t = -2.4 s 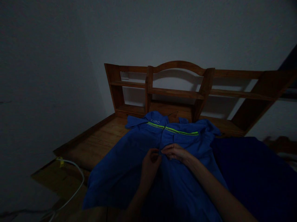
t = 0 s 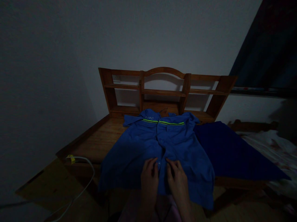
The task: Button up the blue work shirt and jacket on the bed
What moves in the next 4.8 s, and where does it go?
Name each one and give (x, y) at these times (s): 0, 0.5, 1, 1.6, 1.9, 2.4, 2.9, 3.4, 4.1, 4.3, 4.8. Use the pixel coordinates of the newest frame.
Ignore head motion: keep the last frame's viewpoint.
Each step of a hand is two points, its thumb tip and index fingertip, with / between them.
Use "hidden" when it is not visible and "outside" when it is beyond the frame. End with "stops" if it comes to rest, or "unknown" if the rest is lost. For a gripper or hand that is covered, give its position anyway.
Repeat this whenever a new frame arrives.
left hand: (157, 164)/(158, 160) (157, 164)/(158, 165) (156, 164)/(158, 164) (163, 164)/(162, 164) (162, 164)/(161, 165) (161, 163)/(160, 163) (162, 164)/(160, 163) (164, 167)/(163, 163) (144, 155)/(140, 149) (119, 139)/(115, 137) (127, 137)/(123, 138)
right hand: (170, 166)/(167, 159) (167, 166)/(170, 153) (165, 167)/(162, 161) (167, 166)/(165, 166) (166, 166)/(165, 167) (166, 166)/(164, 167) (168, 163)/(166, 164) (168, 163)/(167, 167) (183, 159)/(183, 155) (205, 151)/(209, 149) (201, 147)/(201, 149)

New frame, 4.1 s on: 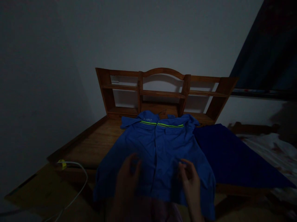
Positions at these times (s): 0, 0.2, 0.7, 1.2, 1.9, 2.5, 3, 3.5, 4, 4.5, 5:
blue work shirt with neon stripe: (156, 155) (156, 155) (156, 157) (162, 143) (161, 141) stops
left hand: (140, 161)/(137, 153) (115, 142)/(111, 139) (124, 139)/(119, 140) (132, 125)/(126, 122) (163, 171)/(166, 162) (166, 154)/(166, 147) (163, 146)/(164, 148) (164, 150)/(163, 145) (165, 151)/(166, 148) (164, 152)/(165, 148) (163, 154)/(165, 148)
right hand: (182, 165)/(182, 160) (205, 155)/(210, 153) (201, 151)/(201, 153) unknown

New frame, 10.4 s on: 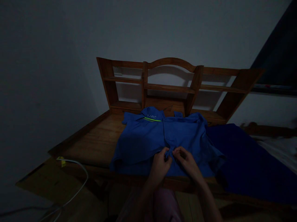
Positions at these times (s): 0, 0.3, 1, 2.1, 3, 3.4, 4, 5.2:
left hand: (169, 157)/(172, 152) (169, 157)/(172, 153) (169, 156)/(172, 151) (168, 155)/(169, 147) (170, 154)/(169, 148) (171, 157)/(169, 147) (170, 155)/(171, 147) (170, 156)/(170, 150)

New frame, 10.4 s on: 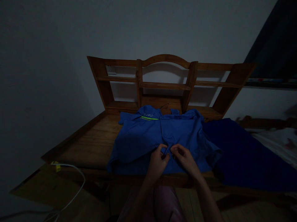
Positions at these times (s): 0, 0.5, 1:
left hand: (168, 154)/(168, 149) (168, 154)/(169, 150) (170, 151)/(169, 143)

